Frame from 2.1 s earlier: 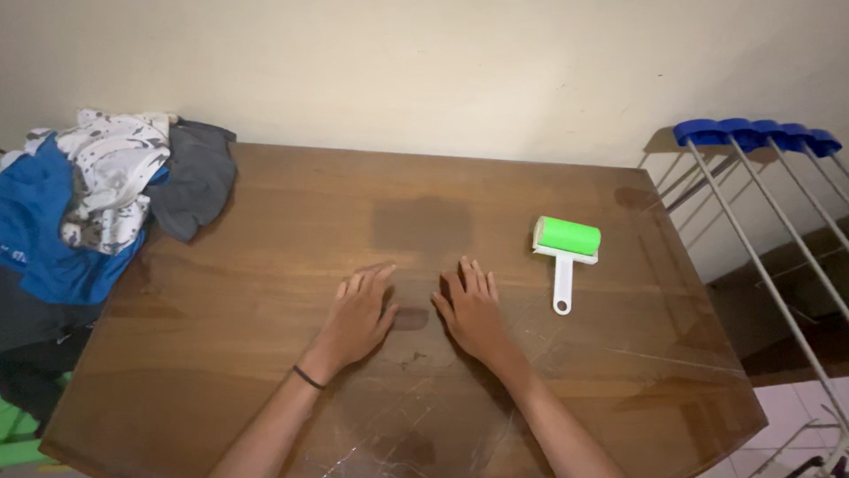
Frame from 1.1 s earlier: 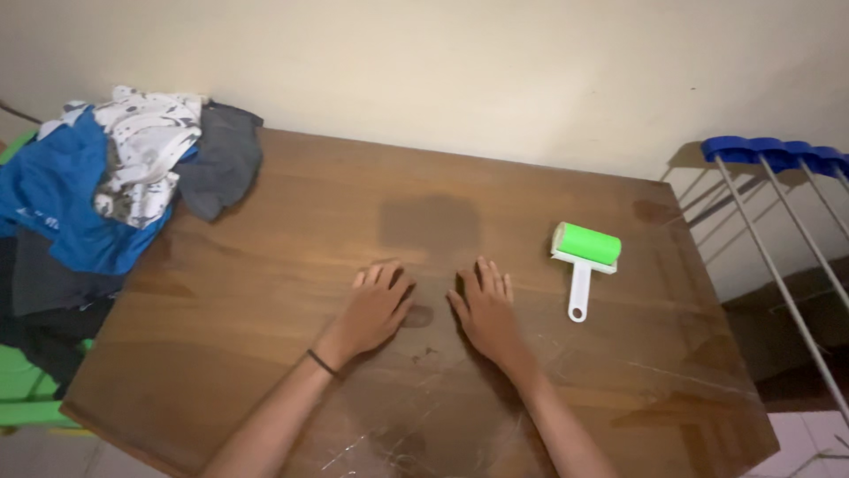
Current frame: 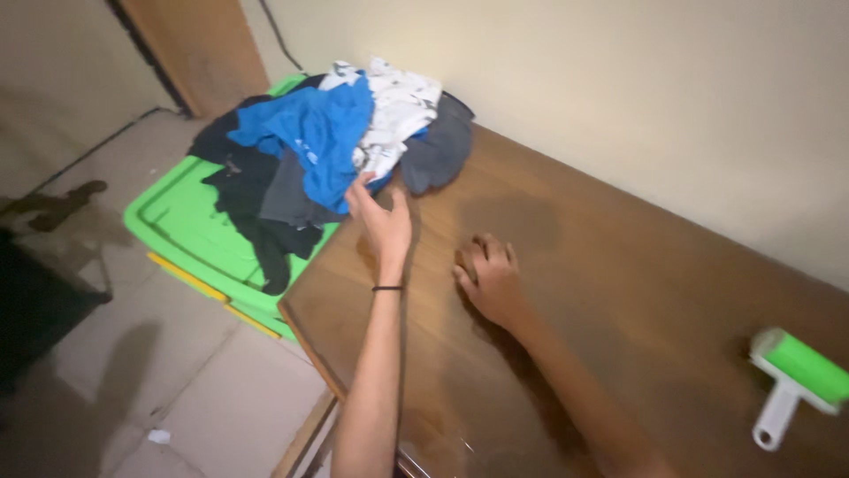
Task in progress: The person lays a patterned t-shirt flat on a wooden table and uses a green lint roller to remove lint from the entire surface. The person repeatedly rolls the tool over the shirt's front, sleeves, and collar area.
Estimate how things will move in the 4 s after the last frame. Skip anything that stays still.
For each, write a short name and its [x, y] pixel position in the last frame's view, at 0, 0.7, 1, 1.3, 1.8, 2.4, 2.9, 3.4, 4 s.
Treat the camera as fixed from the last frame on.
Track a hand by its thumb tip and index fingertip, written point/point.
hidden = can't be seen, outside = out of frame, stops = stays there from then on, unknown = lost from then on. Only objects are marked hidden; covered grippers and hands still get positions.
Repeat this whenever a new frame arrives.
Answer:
white patterned t-shirt: [395, 114] [395, 114] [400, 100] [412, 116] [477, 170] [547, 269] [570, 444] [577, 403] [592, 367]
green lint roller with white handle: [799, 380] [799, 380] [799, 380] [799, 380] [799, 380] [799, 380] [799, 380] [799, 380] [820, 401]
left hand: [397, 188]/[371, 171] [305, 174]/[310, 171] [373, 158]/[373, 143] [399, 184]/[364, 129] [416, 184]/[407, 140] [572, 277]/[581, 267] [560, 449]/[546, 448] [497, 210]/[484, 213] [536, 287]/[530, 258]
right hand: [458, 270]/[468, 244] [397, 149]/[398, 108] [399, 120]/[395, 105] [444, 125]/[434, 114] [599, 212]/[595, 200] outside/[634, 459] outside [831, 416]/outside [809, 424]/[810, 423]

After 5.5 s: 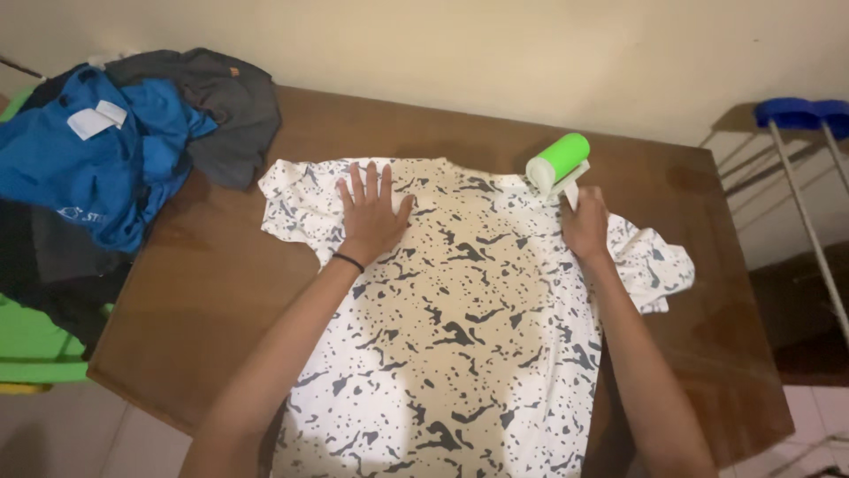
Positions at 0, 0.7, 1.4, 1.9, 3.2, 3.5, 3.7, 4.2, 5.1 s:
green lint roller with white handle: [564, 173] [544, 121] [475, 187] stops
left hand: [410, 200]/[384, 167] [408, 152]/[380, 122] [330, 189]/[314, 159] [321, 318]/[298, 297] [272, 469]/[253, 443] [399, 288]/[390, 245] [386, 261]/[375, 223] [401, 392]/[391, 338] [283, 456]/[256, 431]
right hand: [562, 199]/[568, 195] [526, 146]/[550, 143] [611, 213]/[630, 197] [625, 324]/[639, 314] [718, 461]/[748, 441] [608, 300]/[614, 264] [596, 292]/[602, 260] [586, 420]/[609, 372] outside

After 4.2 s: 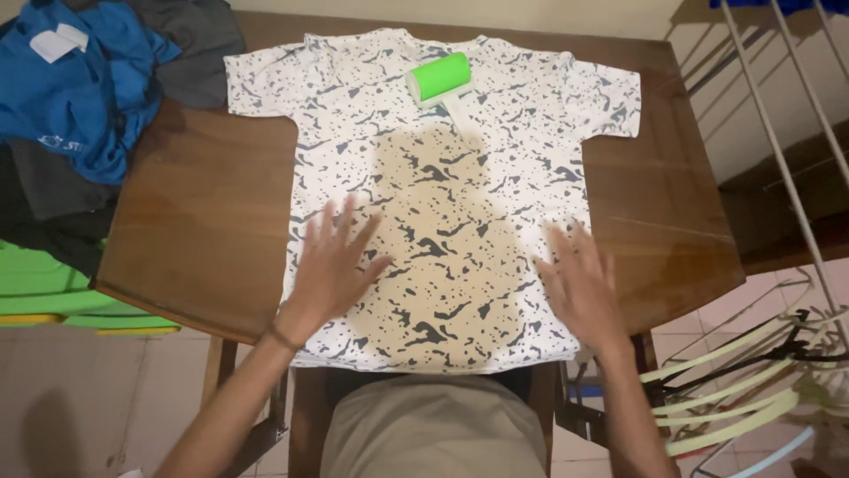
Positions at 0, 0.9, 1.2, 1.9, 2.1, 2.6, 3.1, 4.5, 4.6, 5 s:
white patterned t-shirt: [438, 194] [441, 218] [432, 183] stops
green lint roller with white handle: [443, 89] [443, 89] [443, 89] [452, 101] [457, 116] [359, 110] [364, 54] [320, 188] [332, 161] [335, 36]
left hand: [384, 256]/[371, 212] [283, 313]/[257, 296] [264, 344]/[235, 318] [326, 111]/[315, 87] [305, 84]/[293, 63] [290, 54]/[288, 38] [299, 48]/[288, 22] [261, 83]/[260, 67] stops
right hand: [544, 264]/[564, 226] [582, 349]/[608, 331] [573, 297]/[593, 271] [458, 123]/[463, 107] [474, 115]/[465, 102] [366, 114]/[347, 100] [363, 45]/[357, 45] [328, 178]/[308, 171] [330, 164]/[317, 160] [330, 23]/[316, 23]

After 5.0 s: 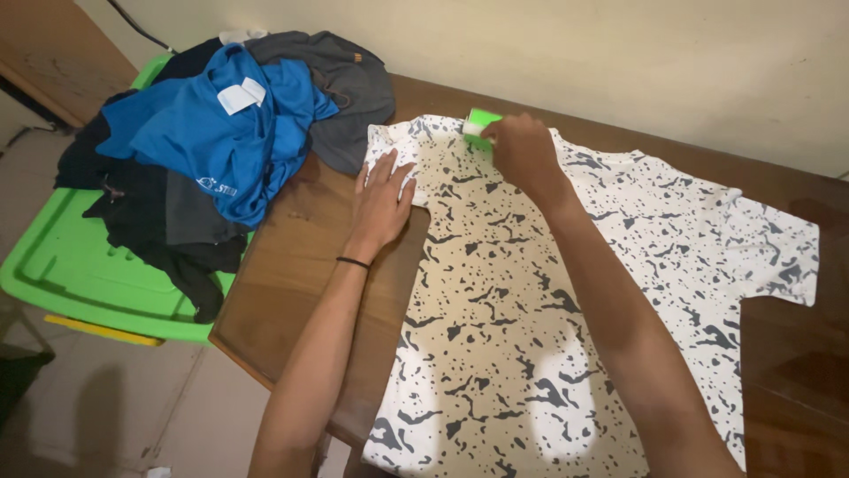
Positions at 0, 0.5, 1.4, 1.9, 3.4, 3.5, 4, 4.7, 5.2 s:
green lint roller with white handle: [483, 130] [463, 247] [499, 138] [456, 270] [524, 309] [523, 334] [535, 166] [576, 248] [590, 280]
left hand: [411, 184]/[410, 165] [411, 186]/[409, 167] [413, 185]/[410, 166] [413, 187]/[408, 165] [433, 166]/[428, 139] [481, 160]/[484, 136] [466, 157]/[466, 130] [485, 163]/[473, 140] [491, 167]/[473, 140]
right hand: [497, 138]/[482, 134] [437, 286]/[450, 275] [457, 180]/[483, 169] [388, 337]/[431, 298] [518, 351]/[510, 328] [516, 374]/[498, 348] [525, 183]/[527, 181] [581, 275]/[573, 263] [623, 301]/[597, 284]

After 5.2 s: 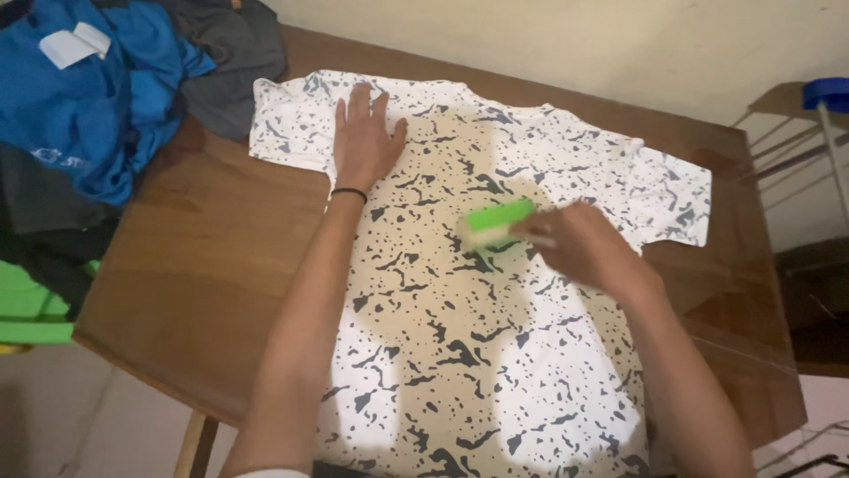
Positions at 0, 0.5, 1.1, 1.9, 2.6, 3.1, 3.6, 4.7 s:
green lint roller with white handle: [499, 228] [446, 79] [501, 209] [422, 125] [407, 188] [421, 256] [394, 79] [362, 188]
left hand: [403, 122]/[382, 94] [403, 120]/[382, 91] [403, 120]/[383, 91] [361, 82]/[363, 79] [334, 89]/[340, 78] [294, 85]/[317, 71] [286, 86]/[308, 73] [287, 86]/[308, 74]
right hand: [535, 247]/[511, 233] [469, 97]/[455, 83] [524, 230]/[505, 216] [444, 124]/[437, 125] [430, 210]/[418, 205] [438, 282]/[423, 276] [416, 88]/[400, 78] [395, 206]/[368, 206]

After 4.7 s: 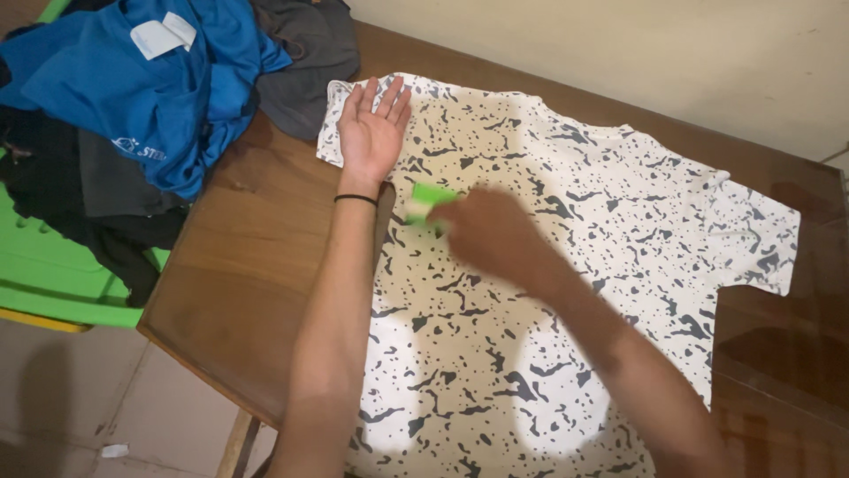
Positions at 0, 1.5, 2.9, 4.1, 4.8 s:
green lint roller with white handle: [430, 207] [448, 122] [467, 138] [492, 235] [537, 152]
left hand: [357, 88]/[377, 76] [361, 90]/[381, 77] [376, 87]/[388, 74] [455, 131]/[454, 104] [460, 134]/[452, 98]
right hand: [462, 231]/[432, 226] [474, 135]/[451, 121] [487, 150]/[471, 147] [515, 238]/[492, 236] [554, 171]/[545, 162]

